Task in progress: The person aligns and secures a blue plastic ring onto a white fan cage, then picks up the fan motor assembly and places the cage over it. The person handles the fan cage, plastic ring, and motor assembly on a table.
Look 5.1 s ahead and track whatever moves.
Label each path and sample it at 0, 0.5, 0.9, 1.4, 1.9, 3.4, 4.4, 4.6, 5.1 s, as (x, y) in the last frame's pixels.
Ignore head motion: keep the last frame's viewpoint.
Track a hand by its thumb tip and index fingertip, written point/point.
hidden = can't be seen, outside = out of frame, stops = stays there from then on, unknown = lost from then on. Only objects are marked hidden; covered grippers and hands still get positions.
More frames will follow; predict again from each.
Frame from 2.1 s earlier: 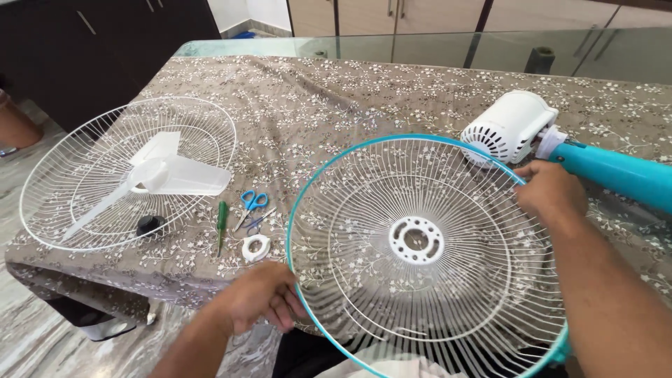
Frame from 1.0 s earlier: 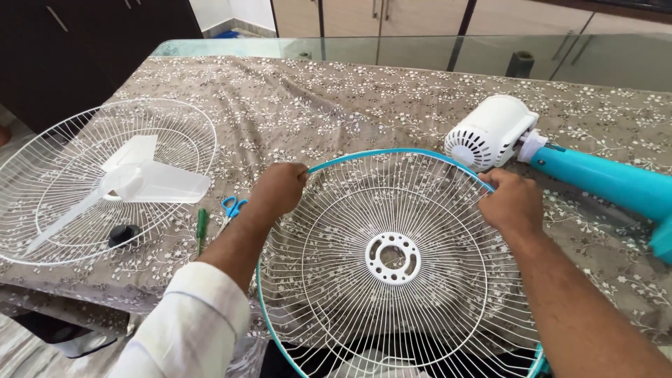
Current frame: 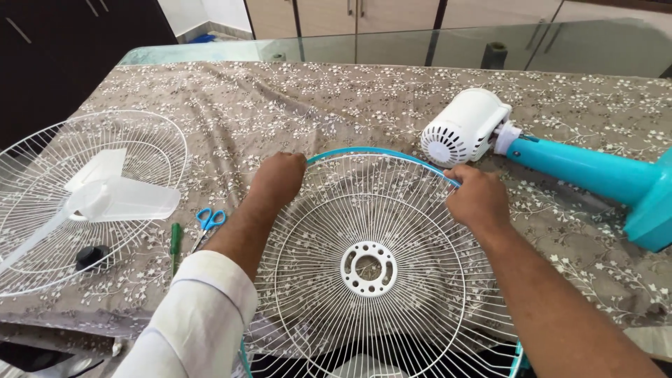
white wire fan cage with perforated hub: (369, 269) (365, 274) (368, 275) (369, 272) (386, 267) (401, 269) (372, 226) (368, 228) (364, 234)
blue plastic ring: (379, 279) (374, 285) (374, 285) (376, 283) (396, 275) (412, 280) (381, 240) (378, 245) (378, 250)
left hand: (295, 170)/(297, 170) (291, 178)/(289, 184) (261, 202)/(262, 211) (235, 243)/(242, 254) (242, 284)/(258, 284) (269, 307)/(268, 290) (245, 252)/(251, 217) (244, 253)/(249, 224) (242, 254)/(235, 227)
right hand: (455, 194)/(447, 173) (449, 196)/(445, 178) (454, 195)/(451, 177) (457, 196)/(458, 181) (495, 204)/(500, 184) (512, 217)/(518, 199) (491, 195)/(496, 178) (485, 197)/(491, 181) (479, 203)/(481, 189)

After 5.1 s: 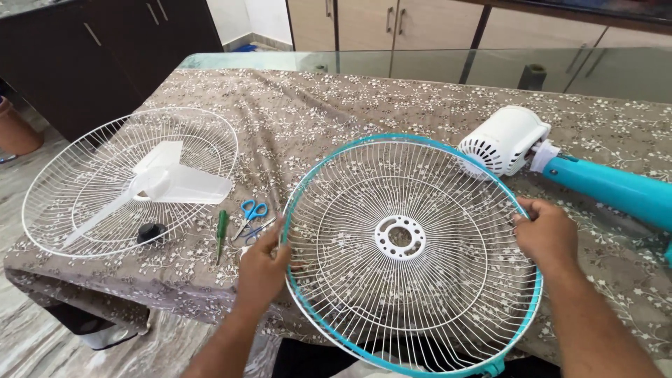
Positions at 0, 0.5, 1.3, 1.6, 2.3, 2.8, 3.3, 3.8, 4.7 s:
white wire fan cage with perforated hub: (399, 237) (399, 238) (398, 238) (397, 237) (398, 232) (395, 235) (395, 240) (396, 238) (386, 242)
blue plastic ring: (412, 254) (410, 256) (411, 256) (410, 256) (405, 250) (404, 256) (404, 255) (406, 257) (392, 264)
left hand: (285, 243)/(279, 218) (279, 246)/(286, 228) (274, 238)/(281, 220) (275, 236)/(281, 218) (273, 213)/(269, 191) (278, 211)/(280, 208) (279, 214)/(280, 207) (280, 210)/(278, 206) (271, 211)/(270, 206)
right hand: (515, 219)/(518, 205) (514, 221)/(516, 207) (516, 217)/(514, 207) (516, 219)/(514, 212) (521, 212)/(515, 193) (517, 213)/(513, 201) (517, 214)/(508, 197) (527, 213)/(522, 199) (510, 226)/(505, 213)

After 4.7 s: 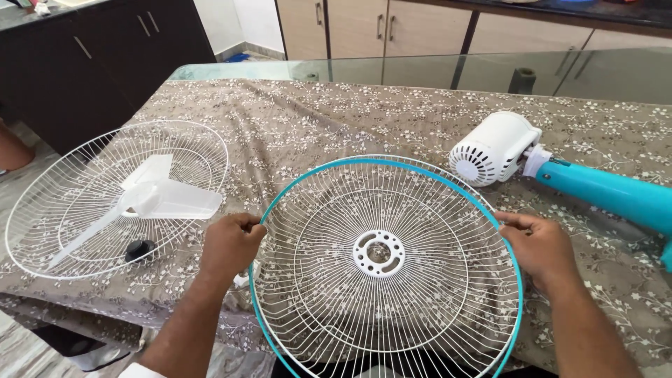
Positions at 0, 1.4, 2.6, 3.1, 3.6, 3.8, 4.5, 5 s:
white wire fan cage with perforated hub: (378, 253) (379, 258) (386, 263) (391, 275) (375, 246) (367, 226) (363, 221) (364, 221)
blue plastic ring: (385, 275) (386, 273) (393, 279) (399, 293) (377, 263) (367, 235) stops
left hand: (260, 226)/(259, 221) (265, 217)/(268, 206) (285, 337)/(287, 309) outside/(303, 370) (284, 328)/(288, 323) (271, 293)/(278, 283) (277, 301)/(288, 292) (284, 309)/(304, 296)
right hand: (501, 232)/(496, 218) (502, 226)/(498, 209) (529, 285)/(533, 256) outside/(516, 328) (489, 320)/(491, 297) (472, 294)/(472, 272) (459, 315)/(457, 282) (442, 322)/(446, 304)

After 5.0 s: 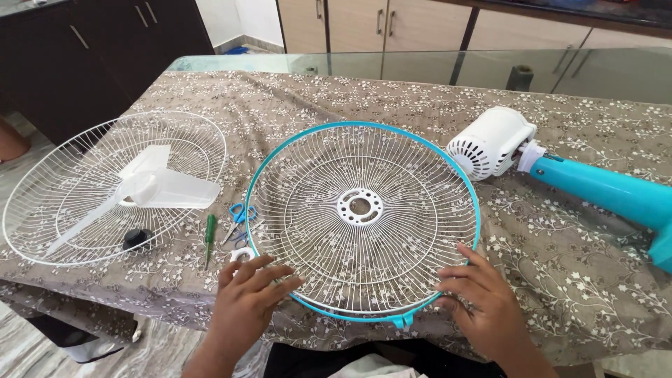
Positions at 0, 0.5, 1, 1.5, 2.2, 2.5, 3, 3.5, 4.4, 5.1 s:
white wire fan cage with perforated hub: (360, 207) (360, 207) (361, 211) (364, 224) (362, 222) (362, 217) stops
blue plastic ring: (362, 220) (366, 218) (363, 220) (368, 239) (368, 237) (366, 233) (367, 231) (364, 237) (359, 229) (369, 226)
left hand: (281, 292)/(300, 279) (282, 290)/(298, 281) (290, 297)/(305, 294) (326, 339)/(324, 326) (283, 306)/(267, 279) (278, 297)/(257, 270) (264, 281)/(264, 270) (258, 272)/(259, 269) (260, 267)/(258, 263) (257, 259)/(253, 257)
right hand: (435, 305)/(439, 289) (446, 293)/(450, 282) (463, 264)/(479, 236) (488, 256)/(488, 238) (488, 255)/(490, 237) (482, 258)/(487, 241) (484, 258)/(485, 239) (485, 258)/(483, 237) (457, 261)/(481, 232) (480, 254)/(488, 223)

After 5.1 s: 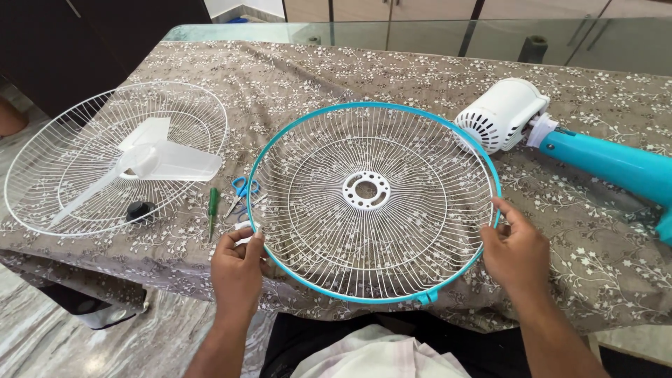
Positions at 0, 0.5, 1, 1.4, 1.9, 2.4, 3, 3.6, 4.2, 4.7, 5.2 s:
white wire fan cage with perforated hub: (365, 190) (365, 190) (366, 188) (372, 205) (375, 211) (377, 216) (378, 220) (379, 221) (380, 229) (379, 233) (380, 237)
blue plastic ring: (374, 202) (371, 201) (372, 198) (381, 219) (384, 226) (386, 233) (387, 239) (389, 242) (391, 245) (391, 248) (392, 252)
left hand: (260, 234)/(256, 231) (250, 212)/(248, 209) (248, 185)/(252, 187) (249, 195)/(257, 201) (251, 199)/(260, 201) (252, 205)/(262, 207) (251, 203)/(258, 204) (254, 198)/(257, 192) (257, 194)/(257, 193) (259, 187)/(263, 183) (267, 187)/(268, 191)
right hand: (487, 230)/(496, 199) (486, 208)/(494, 183) (490, 179)/(487, 162) (502, 184)/(494, 170) (504, 187)/(497, 176) (501, 185)/(496, 177) (502, 189)/(499, 182) (502, 189)/(501, 181) (502, 191)/(498, 184) (498, 189)/(495, 183) (496, 192)/(492, 187)

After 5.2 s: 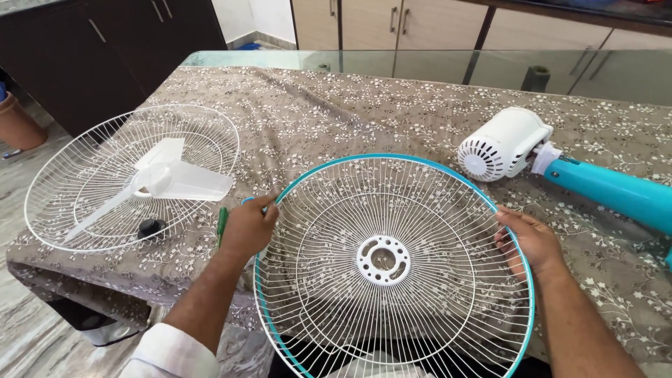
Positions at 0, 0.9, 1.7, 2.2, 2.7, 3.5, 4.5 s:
white wire fan cage with perforated hub: (383, 259) (383, 261) (383, 261) (384, 261) (382, 271) (426, 273) (410, 255)
blue plastic ring: (395, 275) (395, 278) (397, 278) (397, 279) (396, 288) (443, 288) (417, 275)
left hand: (273, 207)/(274, 211) (295, 179)/(287, 190) (294, 178)/(296, 190) (296, 178)/(293, 197) (292, 187)/(286, 210) (303, 207)/(305, 225) (290, 227)/(295, 226)
right hand: (499, 216)/(496, 210) (498, 214)/(495, 210) (499, 207)/(495, 209) (499, 204)/(497, 213) (494, 226)/(493, 213) (573, 267)/(573, 257) (560, 272)/(556, 243)

